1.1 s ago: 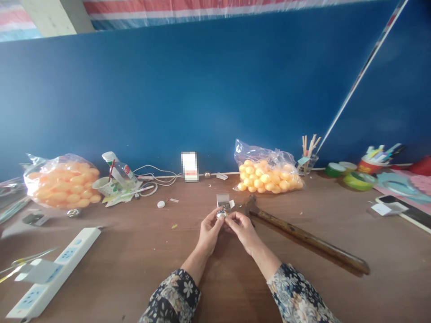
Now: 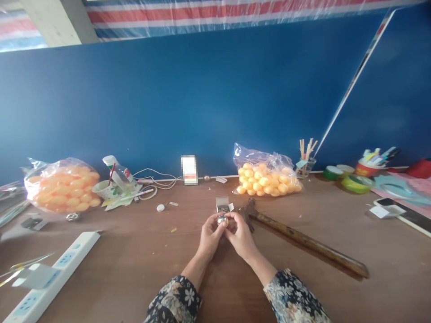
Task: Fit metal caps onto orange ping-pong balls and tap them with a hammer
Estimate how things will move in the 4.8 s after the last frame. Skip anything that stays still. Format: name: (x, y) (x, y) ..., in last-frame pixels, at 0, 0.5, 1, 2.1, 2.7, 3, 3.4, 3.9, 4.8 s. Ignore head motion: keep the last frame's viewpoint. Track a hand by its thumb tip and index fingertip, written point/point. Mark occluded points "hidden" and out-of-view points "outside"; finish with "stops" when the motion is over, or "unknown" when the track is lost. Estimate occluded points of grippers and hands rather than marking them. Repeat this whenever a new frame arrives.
claw hammer with wooden handle: (302, 239) (302, 239) (302, 239) (302, 239) (302, 239) (302, 239) (302, 239) (294, 239) (292, 277)
left hand: (225, 223)/(223, 215) (225, 224)/(224, 215) (226, 224)/(224, 215) (220, 220)/(221, 213) (221, 220)/(222, 214) (220, 220)/(222, 215) (212, 215)/(215, 211) stops
right hand: (223, 225)/(225, 217) (223, 225)/(225, 220) (223, 227)/(225, 220) (224, 224)/(225, 215) (223, 227)/(224, 216) (223, 226)/(224, 216) (229, 219)/(228, 211) (273, 229)/(271, 220) (280, 261)/(276, 258)

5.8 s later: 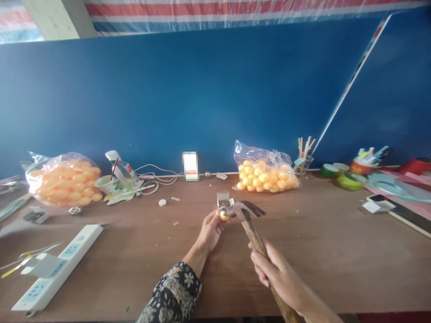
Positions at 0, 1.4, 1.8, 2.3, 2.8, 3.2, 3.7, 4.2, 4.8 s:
orange ping-pong ball with metal caps: (224, 215) (226, 212) (226, 211) (227, 214) (226, 213) (225, 215) (225, 213) (224, 214) (215, 208)
claw hammer with wooden handle: (265, 261) (268, 260) (270, 260) (269, 261) (269, 261) (267, 260) (269, 260) (268, 260) (292, 234)
left hand: (221, 211)/(225, 208) (225, 215)/(224, 207) (225, 216)/(224, 206) (226, 217)/(225, 208) (224, 216)/(224, 209) (226, 217)/(224, 209) (224, 215)/(224, 207) (220, 212)/(224, 210) (211, 207)/(215, 206)
right hand: (254, 249)/(250, 248) (255, 248)/(251, 247) (257, 249)/(252, 246) (258, 251)/(252, 248) (257, 251)/(253, 248) (256, 250)/(251, 249) (259, 250)/(253, 246) (257, 249)/(252, 247) (270, 225)/(274, 229)

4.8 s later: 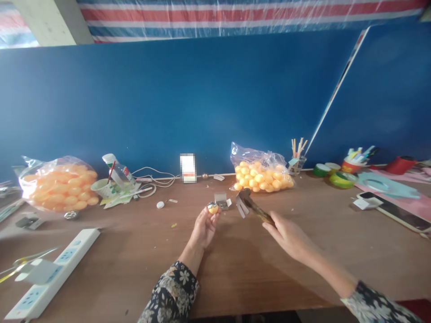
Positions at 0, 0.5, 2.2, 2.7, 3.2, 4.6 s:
claw hammer with wooden handle: (286, 231) (297, 244) (296, 227) stops
left hand: (208, 208)/(213, 207) (209, 209)/(214, 208) (208, 209)/(212, 209) (208, 208)/(212, 208) (209, 209)/(212, 207) (219, 212)/(217, 203)
right hand: (266, 223)/(270, 228) (271, 232)/(272, 231) (226, 205)/(225, 210) (226, 202)/(225, 205) (223, 202)/(222, 204) (226, 210)/(225, 210)

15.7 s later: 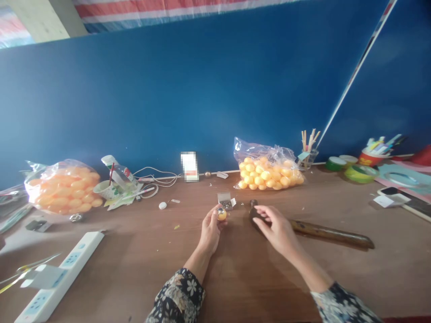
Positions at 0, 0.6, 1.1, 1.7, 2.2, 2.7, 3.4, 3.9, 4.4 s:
claw hammer with wooden handle: (308, 229) (307, 253) (293, 270) (279, 274) (278, 272) (273, 272) stops
left hand: (217, 211)/(221, 206) (224, 218)/(221, 207) (229, 222)/(224, 210) (232, 225)/(227, 211) (230, 222)/(226, 208) (230, 223)/(226, 209) (230, 223)/(226, 209) (227, 221)/(225, 210) (226, 219)/(225, 208)
right hand: (258, 219)/(255, 210) (286, 240)/(280, 234) (270, 246)/(262, 234) (256, 243)/(251, 240) (254, 243)/(249, 240) (252, 243)/(247, 237) (251, 243)/(245, 236) stops

